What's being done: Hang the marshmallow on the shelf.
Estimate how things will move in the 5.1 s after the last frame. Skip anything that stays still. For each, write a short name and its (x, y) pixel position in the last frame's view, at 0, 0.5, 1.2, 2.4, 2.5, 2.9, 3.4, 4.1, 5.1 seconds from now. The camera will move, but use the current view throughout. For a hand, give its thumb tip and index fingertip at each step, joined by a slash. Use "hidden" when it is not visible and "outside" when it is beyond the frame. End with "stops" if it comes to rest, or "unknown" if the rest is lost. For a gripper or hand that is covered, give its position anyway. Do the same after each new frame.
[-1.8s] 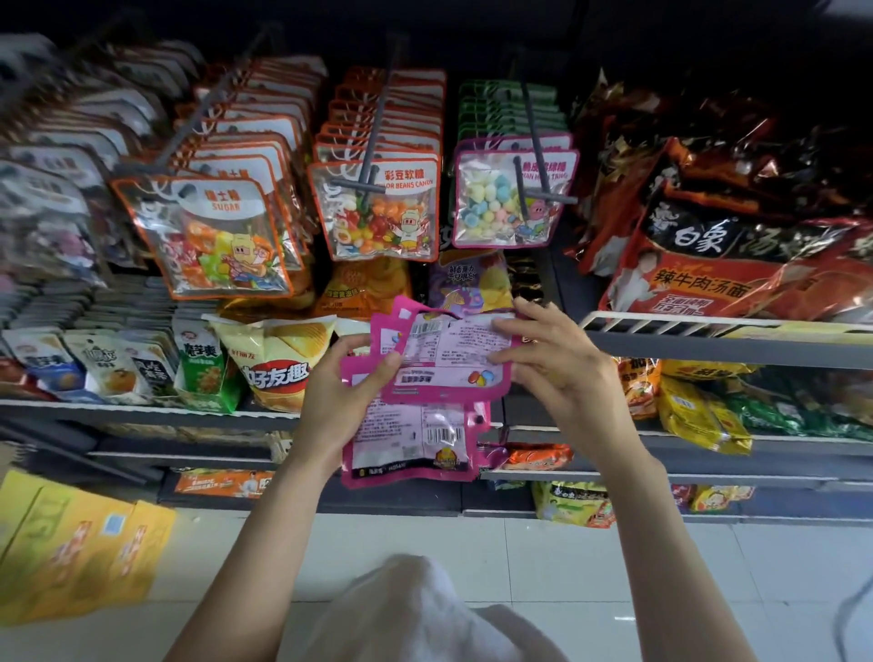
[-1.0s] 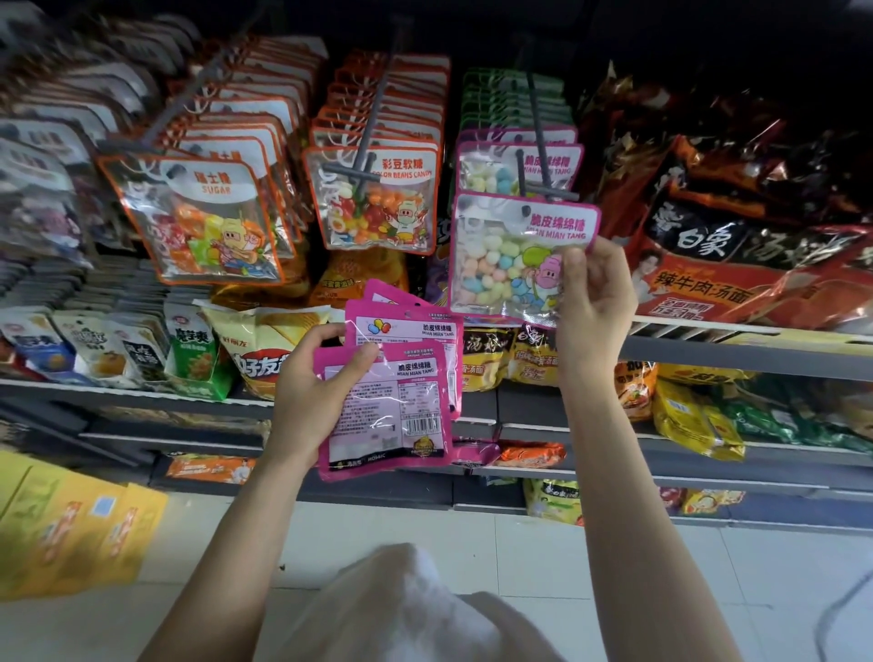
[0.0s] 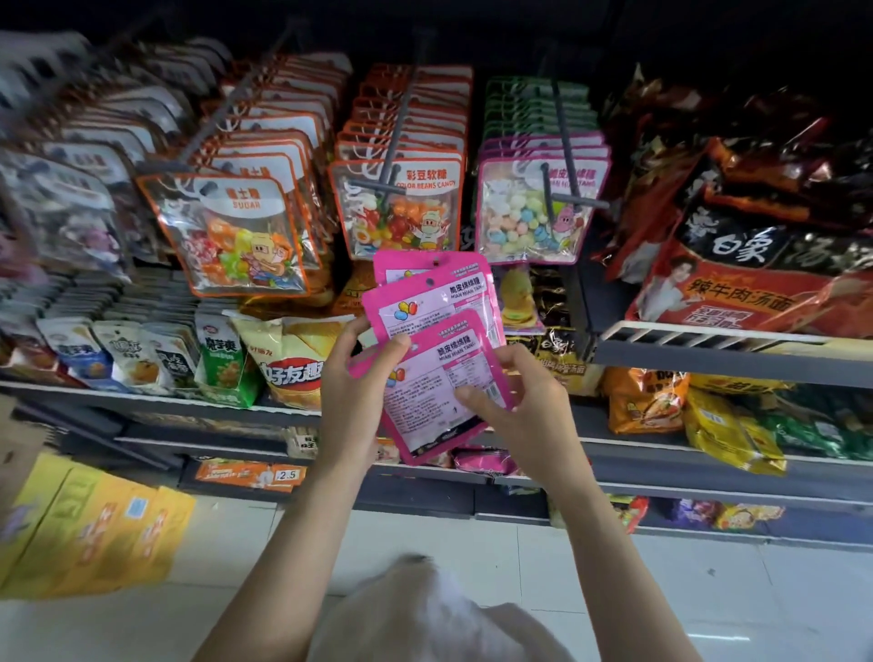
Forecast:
pink marshmallow packet: (436, 386) (588, 294) (575, 260) (548, 200) (548, 200) (548, 200) (548, 200) (548, 200) hidden
pink marshmallow packet: (428, 300) (416, 336) (424, 350) (496, 369) (498, 363) (630, 309) (555, 271) (570, 306) (541, 210)
pink marshmallow packet: (423, 265) (383, 277) (397, 285) (479, 293) (470, 285) (447, 342) (432, 350) (426, 348) (411, 354)
left hand: (405, 331)/(393, 317) (381, 336)/(373, 322) (389, 344)/(383, 330) (454, 358)/(435, 339) (455, 350)/(431, 334) (418, 342)/(408, 335) (402, 345)/(391, 338) (397, 344)/(386, 337) (379, 353)/(368, 346)
right hand: (455, 383)/(476, 361) (606, 316)/(594, 315) (567, 296)/(528, 260) (509, 387)/(535, 337) (497, 408)/(524, 336) (634, 348)/(645, 319) (570, 306)/(520, 285) (558, 326)/(533, 312) (520, 289)/(518, 227)

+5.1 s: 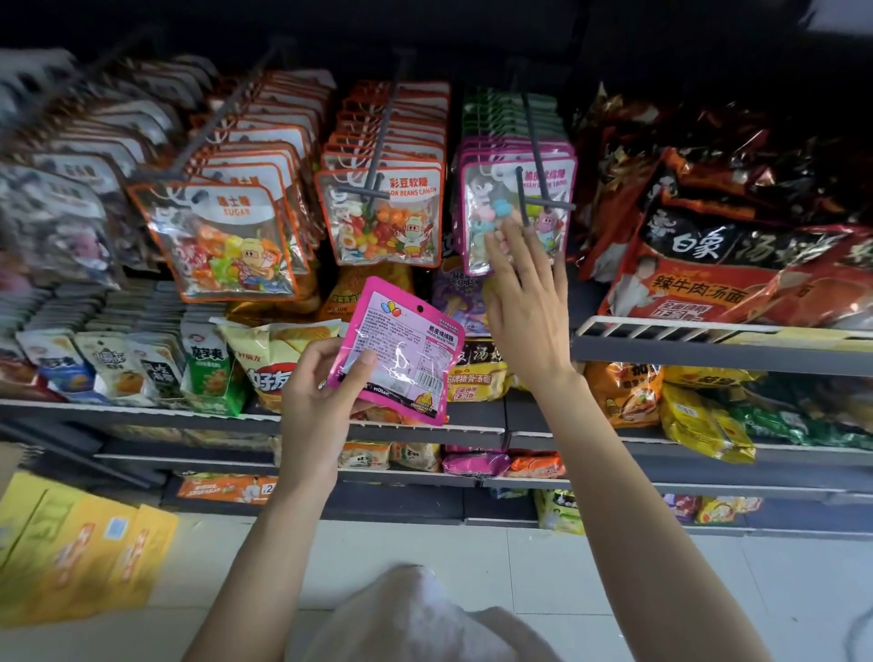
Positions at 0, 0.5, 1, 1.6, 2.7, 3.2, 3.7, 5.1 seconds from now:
pink marshmallow packet: (398, 351) (440, 337) (510, 323) (509, 265) (517, 222) (509, 233) (525, 220) (521, 225)
left hand: (368, 350)/(356, 344) (422, 364)/(414, 349) (467, 333)/(446, 274) (486, 297)/(464, 220) (476, 254)/(468, 180) (487, 256)/(464, 186) (525, 221)/(516, 108) (524, 218)/(516, 128)
right hand: (500, 289)/(496, 231) (507, 332)/(477, 331) (546, 291)/(547, 281) (545, 226)/(548, 217) (561, 217)/(610, 140) (542, 240)/(565, 144) (536, 207)/(545, 123) (561, 165)/(545, 124)

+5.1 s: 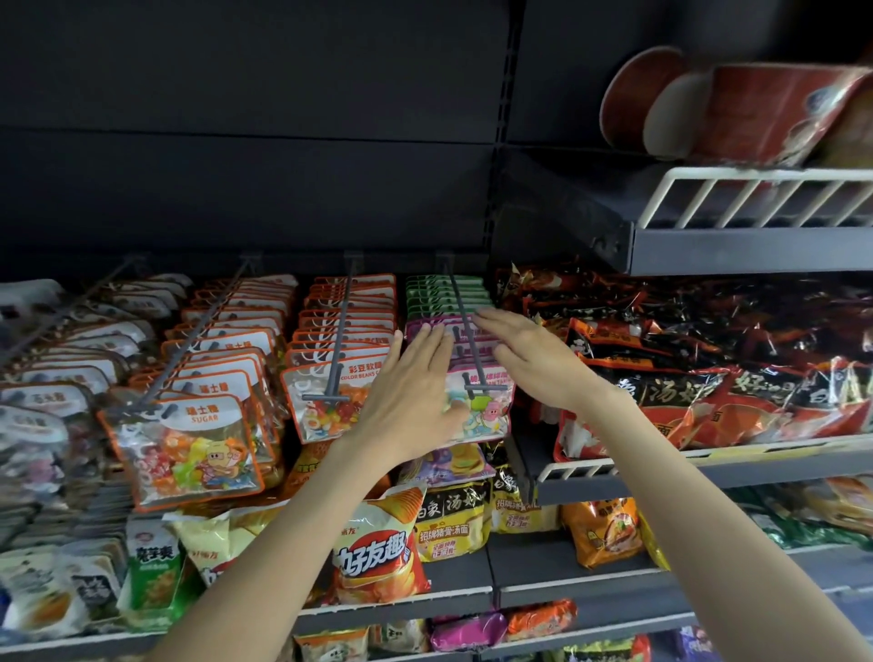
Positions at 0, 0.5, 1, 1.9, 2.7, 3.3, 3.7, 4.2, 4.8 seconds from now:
left hand: (470, 388)/(451, 318) (453, 338)/(449, 311) (444, 334)/(443, 303) (436, 382)/(417, 329) (464, 409)/(405, 359) (364, 500)/(369, 471) (321, 429)/(285, 362) (323, 389)/(302, 329) (320, 379)/(304, 326)
right hand: (493, 340)/(474, 308) (481, 348)/(458, 323) (480, 338)/(463, 317) (515, 362)/(523, 310) (477, 415)/(522, 350) (470, 484)/(450, 467) (355, 437)/(363, 366) (345, 401)/(368, 340) (357, 405)/(364, 345)

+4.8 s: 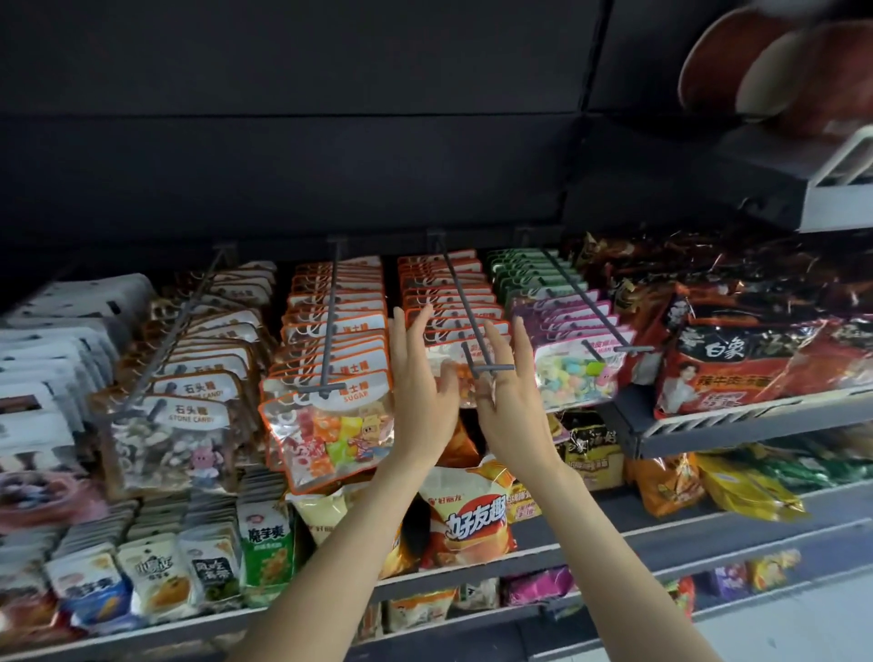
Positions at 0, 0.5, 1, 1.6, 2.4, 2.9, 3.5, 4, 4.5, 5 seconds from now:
left hand: (446, 354)/(430, 303) (441, 282)/(447, 262) (440, 331)/(439, 297) (425, 292)/(435, 269) (423, 287)/(437, 266) (421, 290)/(436, 270) (424, 286)/(424, 256) (467, 392)/(446, 281) (448, 381)/(428, 294) (445, 369)/(446, 297)
right hand: (484, 376)/(487, 318) (490, 296)/(480, 282) (450, 324)/(455, 288) (468, 289)/(469, 260) (464, 300)/(469, 271) (464, 300)/(472, 276) (485, 294)/(477, 255) (481, 384)/(483, 275) (476, 383)/(473, 281) (475, 365)/(480, 286)

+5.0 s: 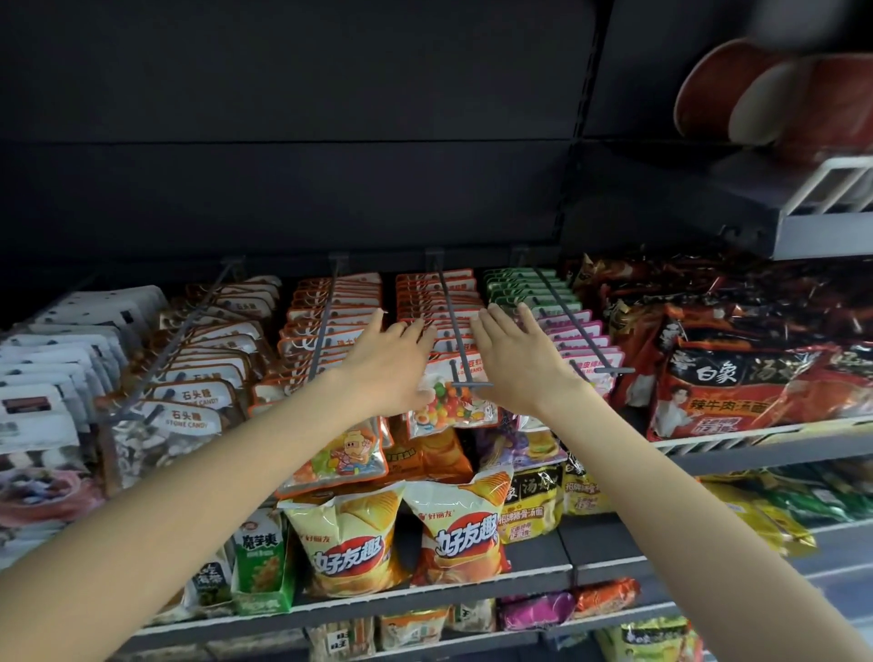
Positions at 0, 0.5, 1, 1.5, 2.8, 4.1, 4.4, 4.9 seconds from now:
left hand: (433, 385)/(437, 314) (431, 372)/(438, 334) (435, 361)/(444, 336) (440, 354)/(452, 323) (309, 458)/(267, 389) (299, 416)/(251, 340) (334, 410)/(283, 329) (328, 413)/(280, 326)
right hand: (464, 381)/(471, 304) (490, 386)/(478, 337) (480, 365)/(474, 356) (479, 369)/(469, 356) (315, 464)/(380, 393) (314, 450)/(389, 359) (297, 426)/(361, 324) (310, 432)/(364, 337)

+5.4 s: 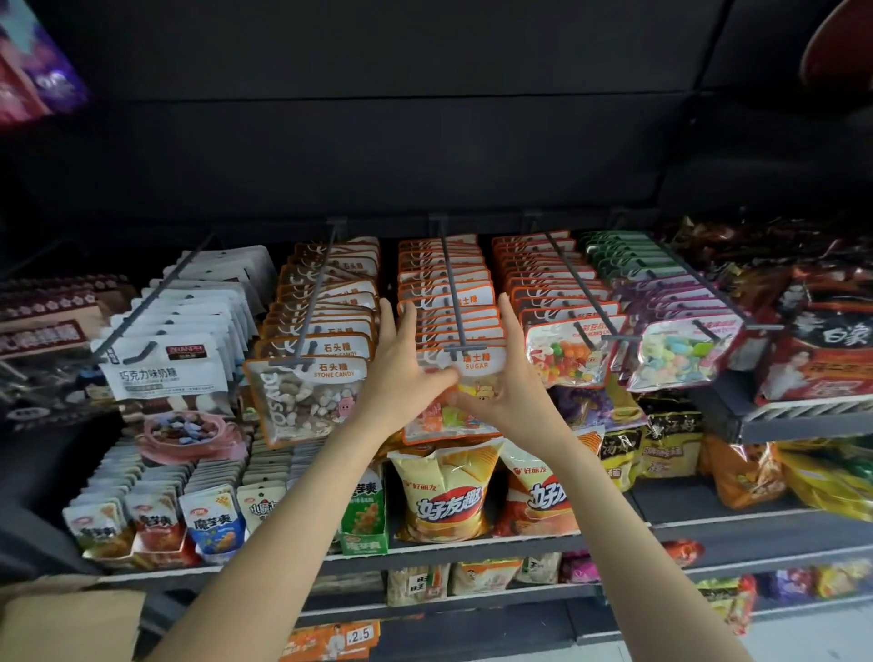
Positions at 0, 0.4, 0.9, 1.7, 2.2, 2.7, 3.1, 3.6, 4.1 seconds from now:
left hand: (459, 363)/(409, 289) (406, 273)/(411, 224) (444, 305)/(439, 264) (426, 308)/(443, 284) (427, 300)/(439, 276) (424, 284)/(436, 268) (417, 278)/(427, 265) (426, 272)/(435, 262) (415, 265)/(425, 253)
right hand: (444, 390)/(498, 291) (512, 294)/(492, 255) (468, 313)/(465, 288) (475, 295)/(451, 290) (474, 286)/(458, 282) (474, 278)/(455, 274) (474, 276)/(457, 267) (472, 275)/(460, 264) (476, 263)/(461, 249)

